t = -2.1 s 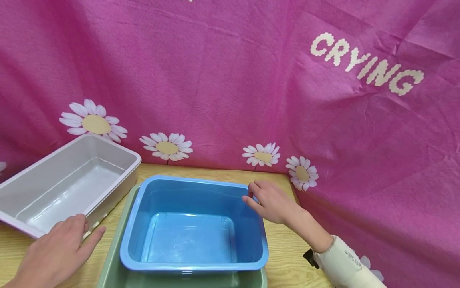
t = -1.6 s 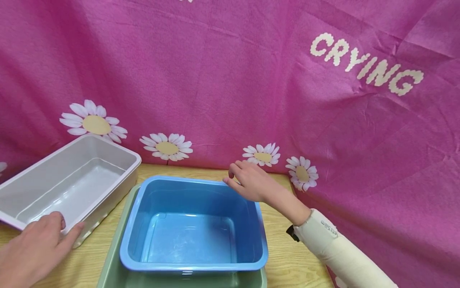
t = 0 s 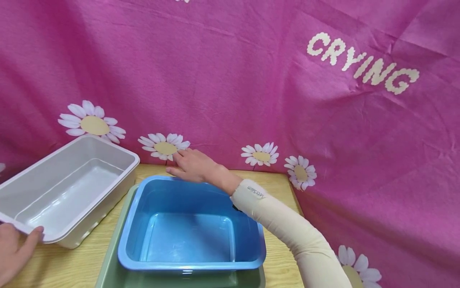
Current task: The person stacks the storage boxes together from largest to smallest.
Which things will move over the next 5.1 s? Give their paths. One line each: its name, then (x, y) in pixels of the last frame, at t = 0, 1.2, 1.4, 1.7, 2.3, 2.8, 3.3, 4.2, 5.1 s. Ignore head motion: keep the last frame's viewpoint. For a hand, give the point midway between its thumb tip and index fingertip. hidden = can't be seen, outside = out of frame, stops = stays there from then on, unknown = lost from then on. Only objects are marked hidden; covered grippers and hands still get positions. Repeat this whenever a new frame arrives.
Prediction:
white plastic storage box: (68, 188) (68, 188) (68, 188) (65, 189) (66, 191) (65, 191) (69, 190) (77, 187) (78, 181)
left hand: (39, 224) (38, 226) (40, 225) (40, 225) (37, 228) (35, 227) (41, 224) (50, 218) (37, 212)
right hand: (177, 166) (152, 162) (150, 159) (149, 157) (145, 162) (146, 164) (149, 167) (151, 166) (155, 161)

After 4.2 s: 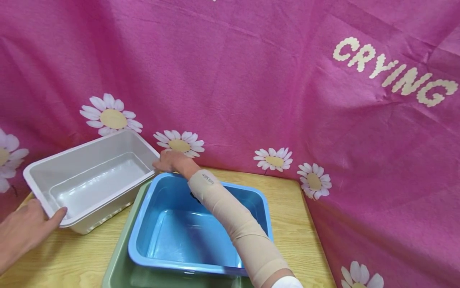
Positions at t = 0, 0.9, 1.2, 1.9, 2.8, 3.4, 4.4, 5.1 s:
white plastic storage box: (94, 179) (95, 173) (95, 166) (101, 151) (116, 134) (136, 134) (171, 143) (188, 158)
left hand: (66, 207) (55, 200) (51, 192) (53, 173) (61, 149) (78, 146) (114, 152) (129, 165)
right hand: (164, 163) (169, 158) (169, 155) (178, 145) (199, 139) (218, 144) (252, 163) (267, 181)

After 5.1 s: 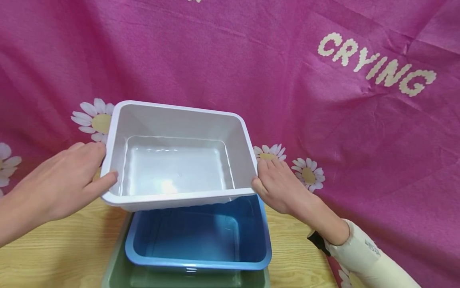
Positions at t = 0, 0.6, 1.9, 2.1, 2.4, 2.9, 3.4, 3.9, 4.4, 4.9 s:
white plastic storage box: (180, 158) (191, 169) (200, 196) (200, 200) (200, 202) (201, 207) (201, 209) (202, 211) (202, 214) (202, 215)
left hand: (121, 168) (129, 180) (145, 203) (146, 203) (147, 206) (149, 210) (152, 213) (153, 216) (155, 219) (156, 219)
right hand: (259, 177) (274, 192) (282, 222) (283, 223) (282, 226) (278, 230) (277, 232) (273, 232) (271, 234) (270, 236)

